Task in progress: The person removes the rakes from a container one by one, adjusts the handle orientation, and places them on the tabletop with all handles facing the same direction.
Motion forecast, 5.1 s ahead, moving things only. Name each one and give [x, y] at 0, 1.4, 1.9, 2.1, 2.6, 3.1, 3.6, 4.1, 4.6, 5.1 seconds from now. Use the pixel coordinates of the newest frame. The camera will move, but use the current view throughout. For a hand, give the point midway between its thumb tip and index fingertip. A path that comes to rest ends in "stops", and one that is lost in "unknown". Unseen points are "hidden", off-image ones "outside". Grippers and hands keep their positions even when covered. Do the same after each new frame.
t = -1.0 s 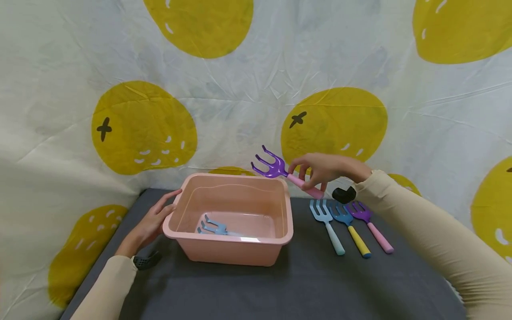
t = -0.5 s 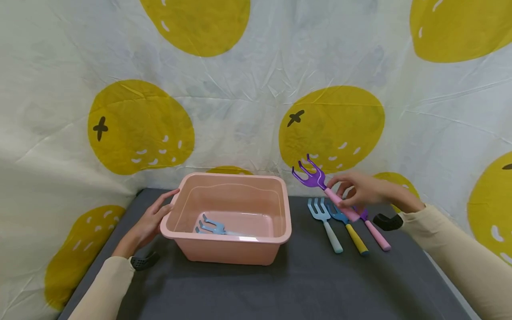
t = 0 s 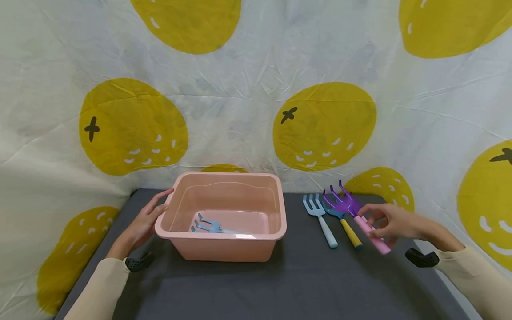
purple toy rake with pink handle: [358, 219] hidden [400, 281] stops

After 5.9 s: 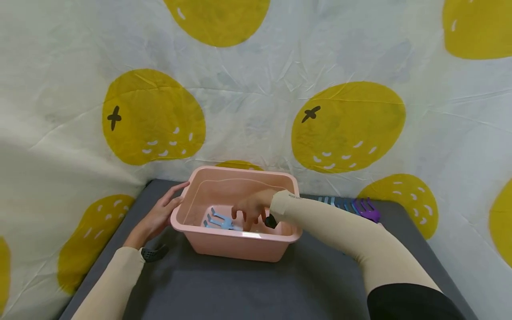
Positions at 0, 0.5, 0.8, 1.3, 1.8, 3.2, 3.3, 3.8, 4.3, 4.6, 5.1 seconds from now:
light blue toy rake with pale handle: [234, 228] [235, 228] [235, 228] [233, 227] [237, 211] [309, 181] [317, 183] [361, 207] [385, 237] [393, 256] [399, 280]
right hand: [243, 226] [249, 234] [243, 232] [246, 232] [249, 216] [319, 188] [327, 192] [371, 216] [396, 247] [404, 268] [410, 293]

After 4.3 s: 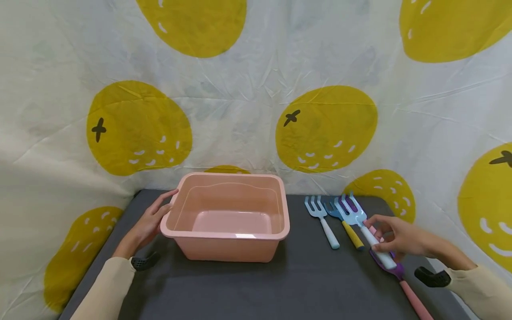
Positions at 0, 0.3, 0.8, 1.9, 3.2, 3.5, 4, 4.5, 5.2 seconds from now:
light blue toy rake with pale handle: [364, 229] [372, 246] [378, 269] [375, 278] stops
right hand: [375, 239] [383, 257] [390, 281] [386, 290] [387, 280] [378, 257] [338, 206] [290, 182] [242, 195]

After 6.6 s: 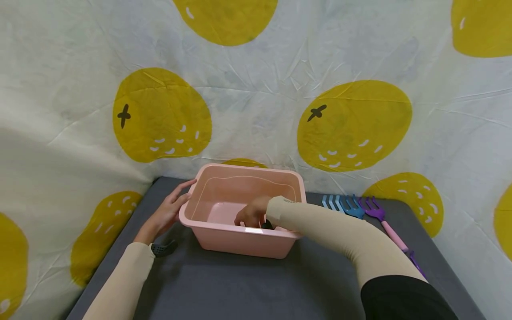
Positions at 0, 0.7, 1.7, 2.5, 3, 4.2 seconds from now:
blue toy rake with yellow handle: hidden hidden [238, 220] [267, 183] [299, 175] [365, 243]
right hand: [250, 236] [260, 237] [250, 225] [278, 190] [310, 184] [377, 253]

